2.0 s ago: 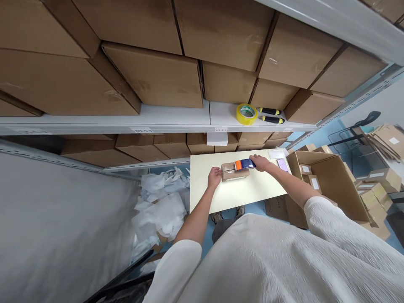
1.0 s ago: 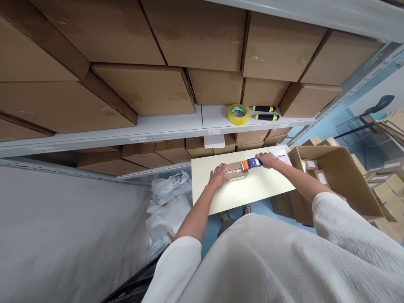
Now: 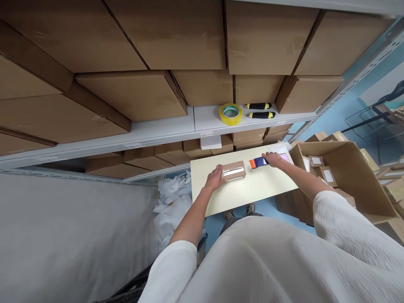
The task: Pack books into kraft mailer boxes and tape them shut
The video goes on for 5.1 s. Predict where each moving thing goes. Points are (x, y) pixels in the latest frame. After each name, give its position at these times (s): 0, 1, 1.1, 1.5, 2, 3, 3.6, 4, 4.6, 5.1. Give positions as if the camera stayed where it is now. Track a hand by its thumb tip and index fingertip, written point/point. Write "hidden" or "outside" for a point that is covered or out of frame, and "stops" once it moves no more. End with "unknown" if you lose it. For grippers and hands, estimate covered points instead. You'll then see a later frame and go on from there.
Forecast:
small kraft mailer box: (233, 171) (232, 169) (231, 170) (232, 170) (234, 173) (231, 174) (231, 176) (237, 155) stops
orange and blue tape dispenser: (259, 162) (247, 164) (246, 167) (255, 164) (261, 171) (261, 154) stops
left hand: (153, 180)/(150, 166) (153, 181)/(150, 166) (153, 181)/(150, 166) (153, 181)/(150, 166) (153, 181)/(150, 166) (154, 182)/(150, 171) (152, 183)/(149, 172) (149, 188)/(143, 175) (159, 198)/(163, 194) (188, 176)/(191, 173)
right hand: (197, 164)/(190, 159) (184, 171)/(180, 162) (183, 173)/(178, 164) (186, 167)/(189, 164) (193, 175)/(192, 173) (169, 178)/(168, 166) (170, 179)/(169, 167) (174, 181)/(172, 168) (208, 172)/(207, 168) (196, 155)/(197, 153)

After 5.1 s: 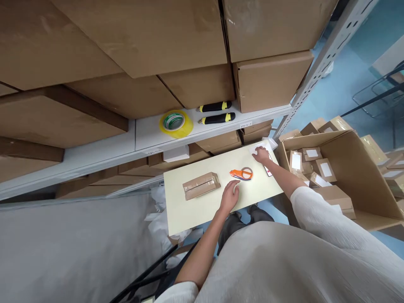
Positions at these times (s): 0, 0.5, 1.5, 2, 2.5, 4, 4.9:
white shipping label: (258, 149) (249, 144) (256, 150) (255, 151) (248, 151) (211, 170) (209, 184)
left hand: (164, 187)/(168, 182) (168, 179)/(171, 174) (182, 153)/(178, 149) (173, 155)/(172, 152) (161, 158)/(159, 154) (121, 178)/(115, 175) (121, 191)/(116, 188)
right hand: (180, 156)/(182, 153) (183, 153)/(183, 153) (185, 151)/(184, 151) (192, 146)/(191, 147) (197, 149)/(193, 144) (141, 172)/(142, 173) (141, 182)/(140, 178)

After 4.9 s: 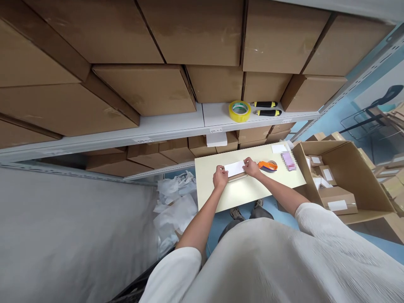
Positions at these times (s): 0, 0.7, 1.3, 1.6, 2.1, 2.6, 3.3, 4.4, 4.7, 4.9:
small kraft mailer box: (235, 173) (235, 173) (235, 173) (235, 173) (245, 176) (295, 196) (366, 259) hidden hidden hidden
orange and blue tape dispenser: (268, 166) (268, 166) (268, 166) (268, 166) (268, 166) (268, 166) (268, 166) (268, 166) (280, 189) (270, 178)
white shipping label: (235, 168) (234, 169) (233, 170) (234, 171) (242, 173) (286, 193) (353, 257) hidden hidden hidden
left hand: (154, 174)/(151, 170) (154, 174)/(153, 170) (160, 182)/(158, 169) (155, 182)/(150, 169) (159, 177)/(155, 164) (195, 168)/(196, 154) (248, 179)/(253, 167) (212, 171)/(214, 163) (187, 172)/(188, 165) (173, 174)/(175, 168)
right hand: (172, 169)/(171, 165) (171, 170)/(169, 167) (160, 182)/(161, 169) (166, 175)/(169, 163) (174, 175)/(176, 162) (212, 170)/(215, 161) (267, 192)/(270, 187) (227, 179)/(223, 174) (202, 174)/(200, 171) (196, 173)/(193, 171)

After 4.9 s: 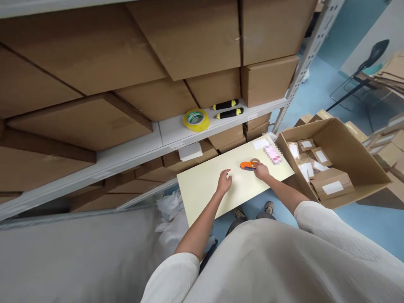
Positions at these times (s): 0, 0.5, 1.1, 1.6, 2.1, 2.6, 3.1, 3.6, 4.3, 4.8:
orange and blue tape dispenser: (250, 165) (229, 169) (158, 143) (162, 119) (163, 118) (169, 118) stops
left hand: (157, 178)/(158, 171) (144, 185)/(146, 179) (135, 189)/(135, 183) (127, 195)/(128, 190) (130, 194)/(132, 188) (147, 188)/(149, 184) (160, 186)/(161, 183) (162, 191)/(163, 187) (151, 211)/(151, 205) (131, 272)/(128, 263)
right hand: (182, 171)/(179, 169) (169, 170)/(168, 167) (108, 148)/(106, 140) (103, 137)/(102, 132) (103, 136)/(99, 128) (165, 166)/(160, 164) (197, 165)/(195, 162) (195, 161)/(191, 158) (177, 178)/(172, 176) (145, 229)/(139, 226)

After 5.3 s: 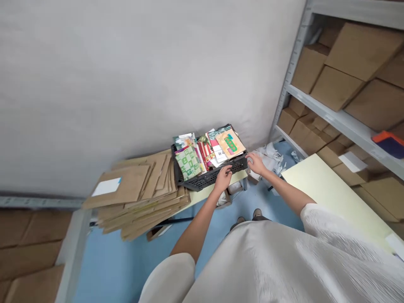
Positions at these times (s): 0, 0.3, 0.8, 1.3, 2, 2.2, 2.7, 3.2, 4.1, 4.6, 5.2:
green checkered book: (189, 162) (189, 162) (189, 162) (160, 156) (158, 164) (160, 163) (203, 170) (300, 234) (334, 277) (327, 261) (325, 265)
left hand: (157, 174)/(159, 168) (138, 174)/(140, 167) (113, 171)/(116, 163) (116, 170)/(120, 162) (115, 170)/(119, 161) (114, 169)/(119, 160) (131, 161)/(137, 156) (188, 172)/(194, 167) (227, 180)/(232, 180) (226, 179)/(230, 181) (231, 181)/(240, 182)
right hand: (175, 163)/(171, 160) (154, 159)/(150, 158) (124, 162)/(128, 161) (122, 165)/(130, 165) (120, 166)/(127, 166) (122, 162)/(127, 162) (147, 154)/(154, 155) (205, 174)/(209, 175) (240, 188)/(242, 192) (239, 191)/(239, 192) (234, 197)/(232, 196)

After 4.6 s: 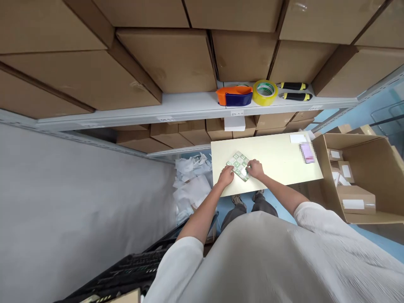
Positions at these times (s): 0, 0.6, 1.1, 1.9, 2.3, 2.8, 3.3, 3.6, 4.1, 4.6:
green checkered book: (239, 165) (242, 169) (237, 169) (236, 168) (234, 167) (240, 165) (244, 172) (243, 171) (243, 162) (232, 167)
left hand: (158, 174)/(161, 169) (163, 168)/(166, 158) (158, 175)/(157, 165) (158, 173)/(158, 167) (161, 171)/(161, 166) (160, 167)/(156, 162) (162, 171)/(158, 168) (159, 169)/(159, 167) (161, 164)/(159, 162) (155, 167)/(152, 164)
right hand: (174, 169)/(174, 167) (177, 176)/(175, 176) (173, 170)/(173, 161) (169, 168)/(170, 165) (166, 163)/(166, 167) (162, 157)/(159, 163) unknown

